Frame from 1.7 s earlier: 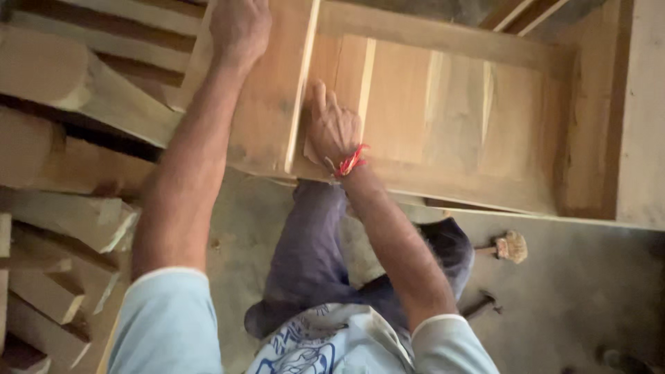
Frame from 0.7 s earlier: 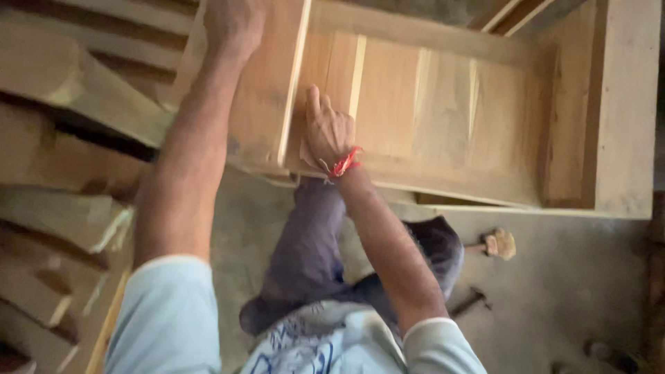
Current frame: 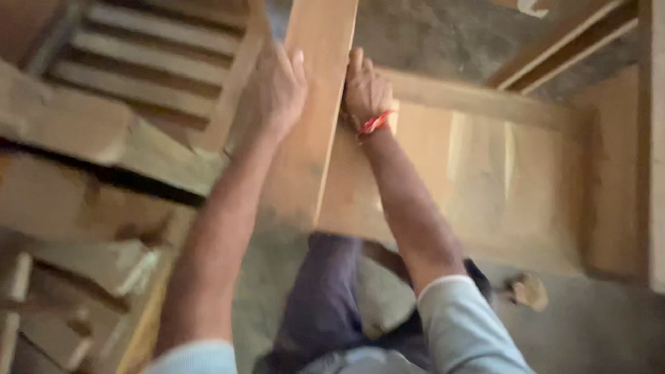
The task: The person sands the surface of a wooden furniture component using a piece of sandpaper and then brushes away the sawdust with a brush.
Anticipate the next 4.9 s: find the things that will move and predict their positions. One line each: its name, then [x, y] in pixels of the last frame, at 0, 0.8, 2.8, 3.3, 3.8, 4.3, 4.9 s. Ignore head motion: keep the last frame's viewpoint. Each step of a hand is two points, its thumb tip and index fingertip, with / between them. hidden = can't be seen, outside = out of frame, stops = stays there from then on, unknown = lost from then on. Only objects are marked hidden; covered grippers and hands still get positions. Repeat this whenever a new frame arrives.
piece of pinkish-brown sandpaper: [350, 102] [363, 79] [380, 148] [383, 118] [453, 224] [445, 102] [480, 194]
right hand: [349, 74]/[358, 58] [359, 42]/[372, 32] [370, 120]/[378, 100] [385, 75]/[394, 51] [453, 177]/[458, 159] [458, 67]/[469, 50] [482, 156]/[492, 140]

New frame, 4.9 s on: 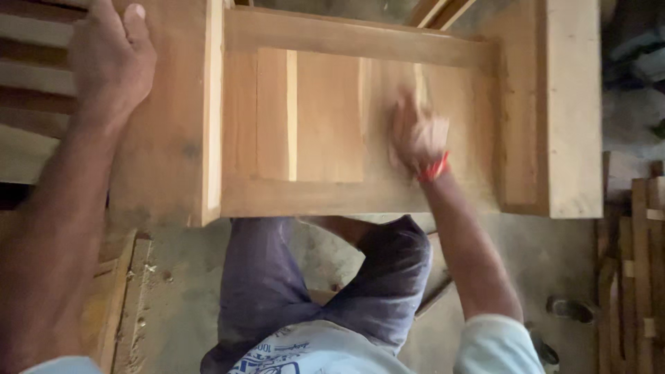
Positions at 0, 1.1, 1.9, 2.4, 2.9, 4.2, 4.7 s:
piece of pinkish-brown sandpaper: [399, 145] [426, 106] [453, 178] [458, 41] [469, 176] hidden [469, 185]
left hand: [136, 11]/[119, 12] [126, 17]/[104, 4] [129, 6]/[104, 8] outside [127, 5]/outside unknown
right hand: [397, 104]/[403, 86] [431, 64]/[439, 48] [456, 138]/[464, 125] [470, 8]/outside [477, 131]/[479, 121] unknown

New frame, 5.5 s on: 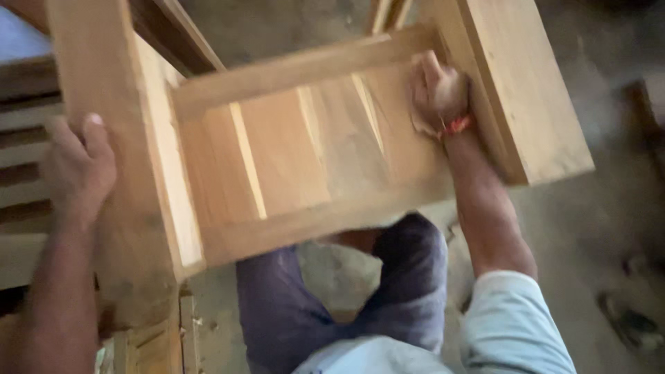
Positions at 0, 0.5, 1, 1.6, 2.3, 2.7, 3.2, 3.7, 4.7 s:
piece of pinkish-brown sandpaper: [422, 112] [419, 111] [418, 105] [402, 61] [436, 171] [393, 47] [444, 178] [393, 47] [398, 52]
left hand: [93, 124]/[71, 126] [98, 129]/[77, 126] [95, 121]/[64, 119] [101, 135]/[71, 131] [103, 127]/[68, 116] [106, 135]/[68, 130] [109, 119]/[73, 111] [95, 139]/[55, 129] [114, 127]/[64, 117]
right hand: [416, 74]/[417, 72] [408, 56]/[410, 61] [408, 65]/[413, 74] [397, 25]/[412, 39] [419, 120]/[435, 134] [400, 28]/[415, 46] [423, 133]/[440, 150] [398, 11]/[414, 31] [374, 6]/[385, 18]

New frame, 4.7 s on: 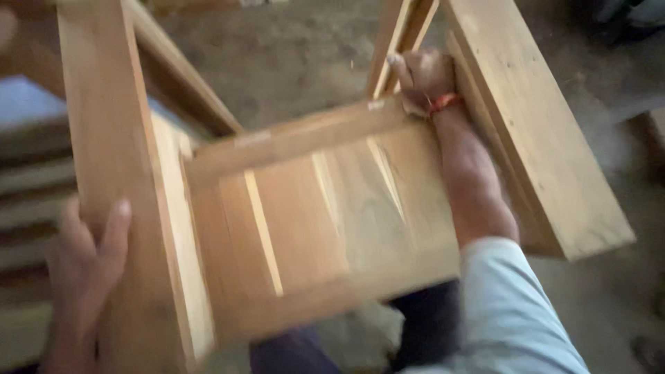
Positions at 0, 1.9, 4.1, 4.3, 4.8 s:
piece of pinkish-brown sandpaper: [414, 102] hidden hidden hidden [561, 250]
right hand: [388, 59]/[399, 68] [613, 249]/[594, 210] unknown

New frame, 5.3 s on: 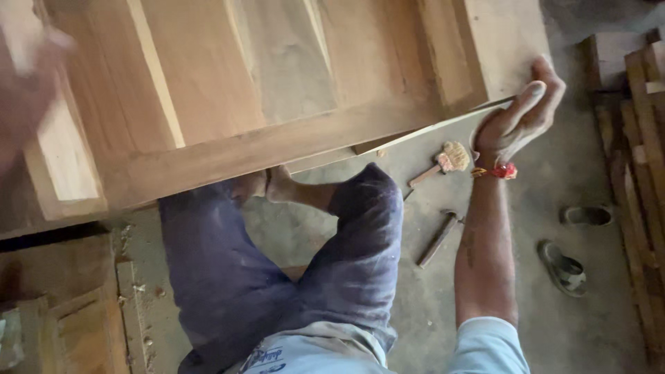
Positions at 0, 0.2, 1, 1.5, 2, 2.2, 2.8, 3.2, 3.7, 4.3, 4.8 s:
piece of pinkish-brown sandpaper: [481, 133] [482, 129] [466, 129] [480, 139] [404, 238] [373, 234] [239, 159] [268, 133] [160, 156] [283, 131] [189, 150]
left hand: [94, 103]/[60, 37] [196, 171]/[192, 110] [263, 179]/[247, 110] [280, 116]/[248, 53] [228, 209]/[190, 156] [231, 197]/[190, 146] [226, 212]/[213, 180] [262, 167]/[261, 134] [152, 190]/[150, 177] [283, 147]/[277, 126] [186, 177]/[181, 163]
right hand: [544, 88]/[539, 61] [527, 89]/[542, 58] [520, 95]/[535, 63] [525, 90]/[538, 60] [420, 212]/[403, 207] [376, 181]/[365, 172] [247, 137]/[244, 107] [263, 175]/[261, 138] [174, 220]/[141, 163] [275, 170]/[261, 125] [199, 211]/[174, 157]

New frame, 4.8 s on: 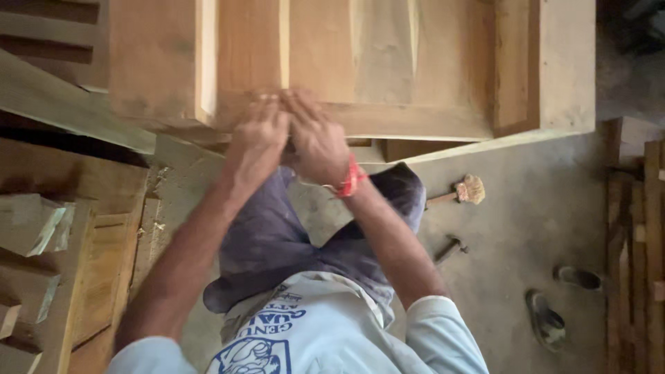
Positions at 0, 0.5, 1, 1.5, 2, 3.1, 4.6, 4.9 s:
piece of pinkish-brown sandpaper: [289, 106] [354, 105] [384, 104] [264, 105] [472, 136] [400, 135] [484, 119] [379, 106]
left hand: [276, 128]/[276, 116] [352, 129]/[352, 122] [373, 127]/[372, 124] [250, 129]/[251, 112] [471, 160]/[478, 158] [389, 171]/[392, 164] [475, 119]/[485, 116] [357, 131]/[367, 121]
right hand: [281, 157]/[281, 107] [332, 150]/[346, 104] [369, 145]/[377, 102] [261, 149]/[257, 101] [465, 166]/[466, 136] [399, 162]/[399, 137] [481, 127]/[477, 122] [378, 129]/[377, 100]

